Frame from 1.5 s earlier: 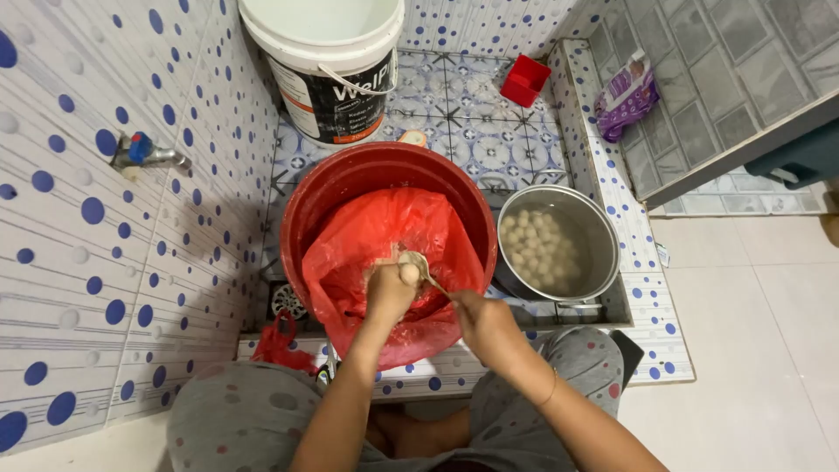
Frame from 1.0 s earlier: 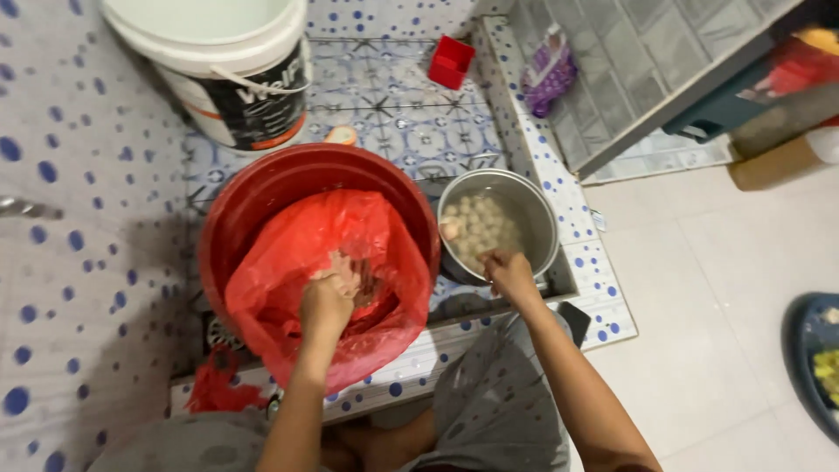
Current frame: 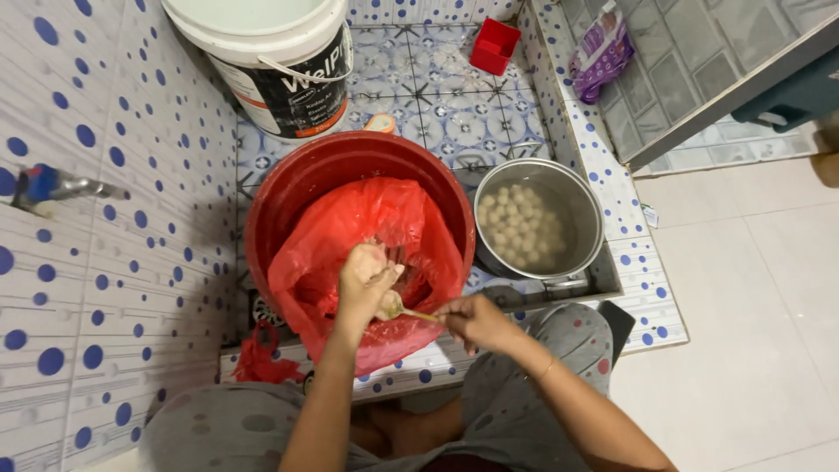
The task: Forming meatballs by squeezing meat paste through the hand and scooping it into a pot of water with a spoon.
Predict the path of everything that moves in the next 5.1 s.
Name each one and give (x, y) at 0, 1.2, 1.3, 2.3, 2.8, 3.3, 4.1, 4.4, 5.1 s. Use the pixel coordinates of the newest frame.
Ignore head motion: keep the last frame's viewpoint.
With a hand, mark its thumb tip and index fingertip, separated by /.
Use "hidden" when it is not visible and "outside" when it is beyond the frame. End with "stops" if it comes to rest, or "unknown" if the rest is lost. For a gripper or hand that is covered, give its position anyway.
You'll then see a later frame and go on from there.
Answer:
gold metal spoon: (409, 312) (470, 297) (469, 297) (477, 329) (483, 326) (488, 319) (494, 334) (461, 351) (452, 351)
lump of pale pink meat paste: (371, 264) (373, 268) (372, 272) (388, 274) (388, 273) (388, 275) (386, 279) (374, 280) (357, 288)
left hand: (402, 267)/(386, 258) (383, 264)/(376, 263) (357, 252)/(369, 282) (388, 266)/(380, 271) (383, 291)/(368, 296) (405, 293)/(392, 290) (384, 289)/(383, 290) (397, 302)/(384, 295) (400, 297)/(389, 288)
right hand: (444, 317)/(436, 317) (495, 321)/(488, 316) (493, 321)/(487, 316) (483, 350)/(476, 346) (484, 341)/(481, 337) (491, 337)/(484, 327) (498, 362)/(490, 354) (471, 384)/(461, 374) (463, 386)/(453, 372)

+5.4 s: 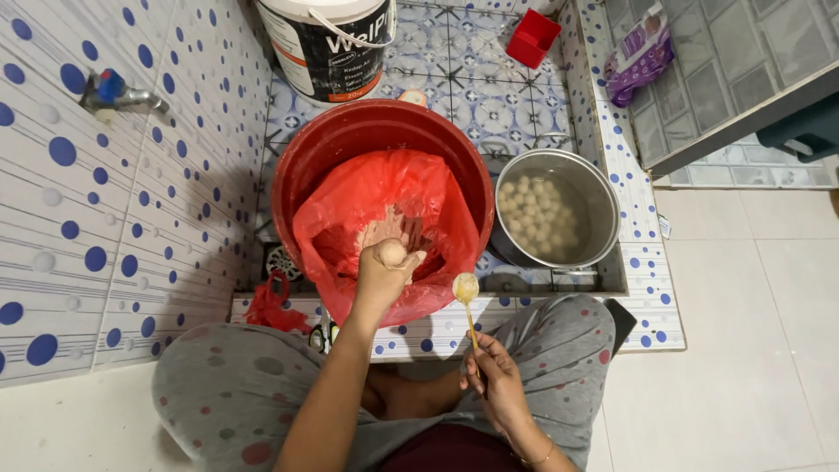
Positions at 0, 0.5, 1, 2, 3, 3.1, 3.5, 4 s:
gold metal spoon: (469, 313) (462, 273) (422, 252) (542, 216) (569, 203) stops
small pale meatball: (392, 252) (398, 251) (388, 250) (530, 206) hidden hidden hidden hidden
left hand: (422, 254)/(406, 261) (431, 260)/(422, 242) (426, 251)/(418, 252) (400, 258)/(398, 259) (407, 246)/(404, 249) (406, 244)/(404, 244) (401, 241)/(400, 233) (397, 247)/(391, 242)
right hand: (476, 346)/(467, 335) (484, 313)/(477, 294) (458, 288)/(445, 269) (552, 230)/(547, 224) (573, 232)/(569, 222) stops

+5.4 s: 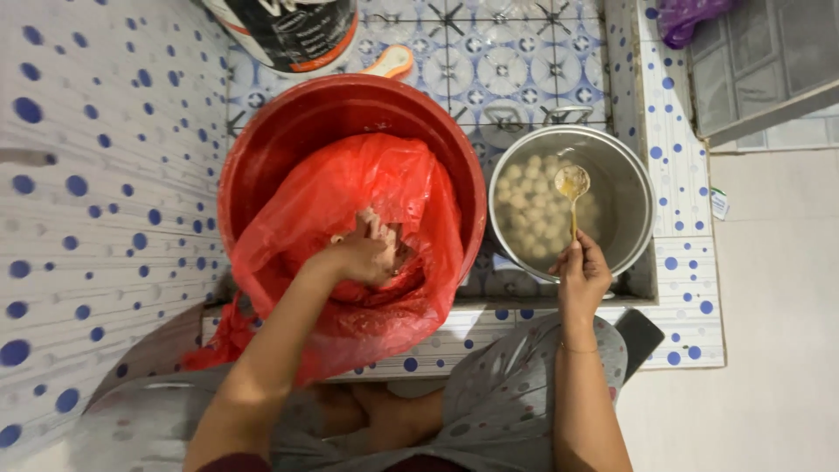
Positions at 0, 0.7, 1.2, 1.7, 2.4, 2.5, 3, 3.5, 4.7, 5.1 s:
gold metal spoon: (574, 207) hidden hidden (538, 238) (565, 245) (564, 246) (560, 244) (553, 245) (435, 271) (405, 266)
lump of pale pink meat paste: (374, 233) (315, 282) (336, 278) (347, 264) (356, 270) (358, 268) (368, 276) (357, 286) (361, 288) (355, 291)
left hand: (406, 292)/(403, 244) (286, 245)/(309, 279) (359, 263)/(341, 242) (308, 230)/(344, 234) (330, 228)/(342, 243) (324, 221)/(350, 251) (379, 253)/(371, 251) (368, 250)/(362, 240) (374, 259)/(352, 267) (366, 254)/(359, 268)

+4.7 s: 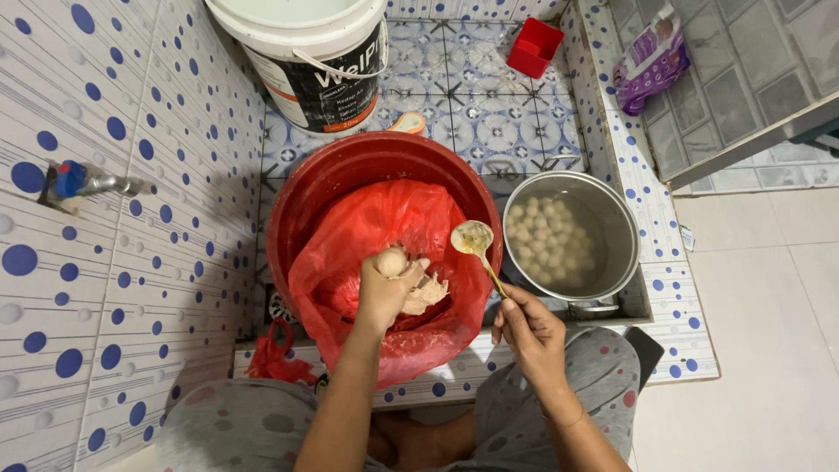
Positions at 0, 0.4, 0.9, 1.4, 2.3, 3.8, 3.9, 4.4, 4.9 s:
gold metal spoon: (486, 264) (467, 257) (443, 258) (428, 268) (552, 241) (462, 298) (476, 301) (500, 293) (499, 293)
lump of pale pink meat paste: (418, 287) (417, 286) (419, 284) (419, 290) (402, 270) (390, 273) (391, 276) (398, 277) (397, 282)
small pale meatball: hidden hidden (407, 262) (399, 260) (539, 232) hidden hidden hidden hidden
left hand: (428, 263)/(412, 269) (426, 254)/(420, 267) (441, 270)/(426, 263) (427, 269)/(421, 264) (410, 279)/(411, 274) (399, 246)/(389, 242) (403, 249)/(389, 251) (368, 238)/(390, 254) (418, 260)/(407, 253)
right hand: (507, 305)/(499, 283) (494, 296)/(483, 276) (479, 305)/(470, 276) (463, 306)/(452, 285) (563, 254)/(560, 251) (492, 322)/(481, 313) (505, 326)/(495, 318) (516, 321)/(510, 310) (515, 319)/(510, 309)

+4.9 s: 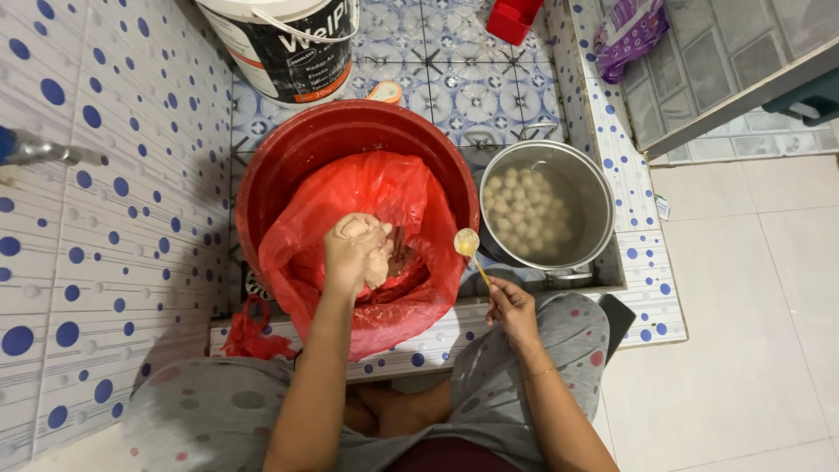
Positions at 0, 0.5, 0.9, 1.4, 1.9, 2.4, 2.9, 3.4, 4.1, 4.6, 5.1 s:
gold metal spoon: (477, 262) (479, 260) (477, 260) (478, 260) (478, 261) (478, 261) (471, 245) (436, 226) (406, 239) (472, 227) (541, 191)
small pale meatball: hidden hidden hidden hidden hidden hidden (372, 225) (381, 225) (379, 228) (453, 207) hidden
left hand: (392, 229)/(380, 222) (360, 220)/(377, 244) (400, 234)/(389, 227) (377, 224)/(376, 236) (395, 237)/(382, 246) (397, 230)/(389, 223) (403, 224)/(391, 240) (411, 230)/(399, 221) (406, 237)/(402, 237) (387, 247)/(383, 241) (375, 272)/(375, 260)
right hand: (492, 287)/(487, 278) (493, 286)/(488, 277) (494, 286)/(489, 277) (493, 286)/(489, 276) (493, 286)/(488, 277) (494, 287)/(489, 278) (492, 275)/(486, 263) (466, 258)/(453, 240) (436, 270)/(423, 254) (504, 248)/(495, 246) (557, 216)/(550, 204)

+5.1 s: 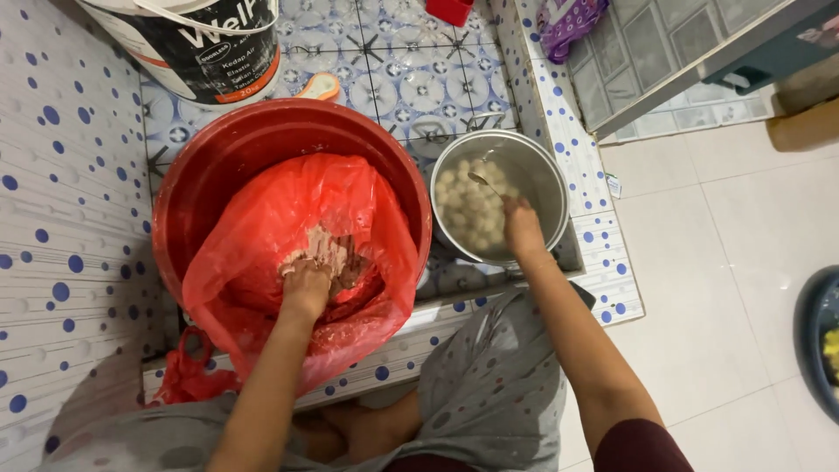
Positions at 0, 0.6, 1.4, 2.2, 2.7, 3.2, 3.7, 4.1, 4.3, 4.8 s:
gold metal spoon: (492, 186) (501, 196) (509, 212) (515, 226) (513, 225) (513, 225) (512, 223) (513, 223) (513, 223) (498, 220)
lump of pale pink meat paste: (319, 256) (321, 257) (325, 261) (295, 270) (300, 281) (306, 284) (320, 288) (311, 288) (310, 287) (317, 288)
left hand: (327, 285)/(326, 272) (324, 284)/(322, 276) (330, 243)/(334, 248) (306, 237)/(295, 244) (321, 246)/(308, 242) (309, 260)/(310, 266) (335, 261)/(326, 267) (308, 246)/(318, 264) (336, 259)/(320, 239) (339, 256)/(323, 270)
right hand: (509, 211)/(502, 199) (522, 211)/(517, 208) (532, 237)/(528, 234) (530, 256)/(526, 247) (529, 255)/(526, 245) (529, 255)/(526, 245) (528, 254)/(525, 245) (527, 255)/(525, 245) (527, 255)/(525, 245) (514, 258)/(508, 245)

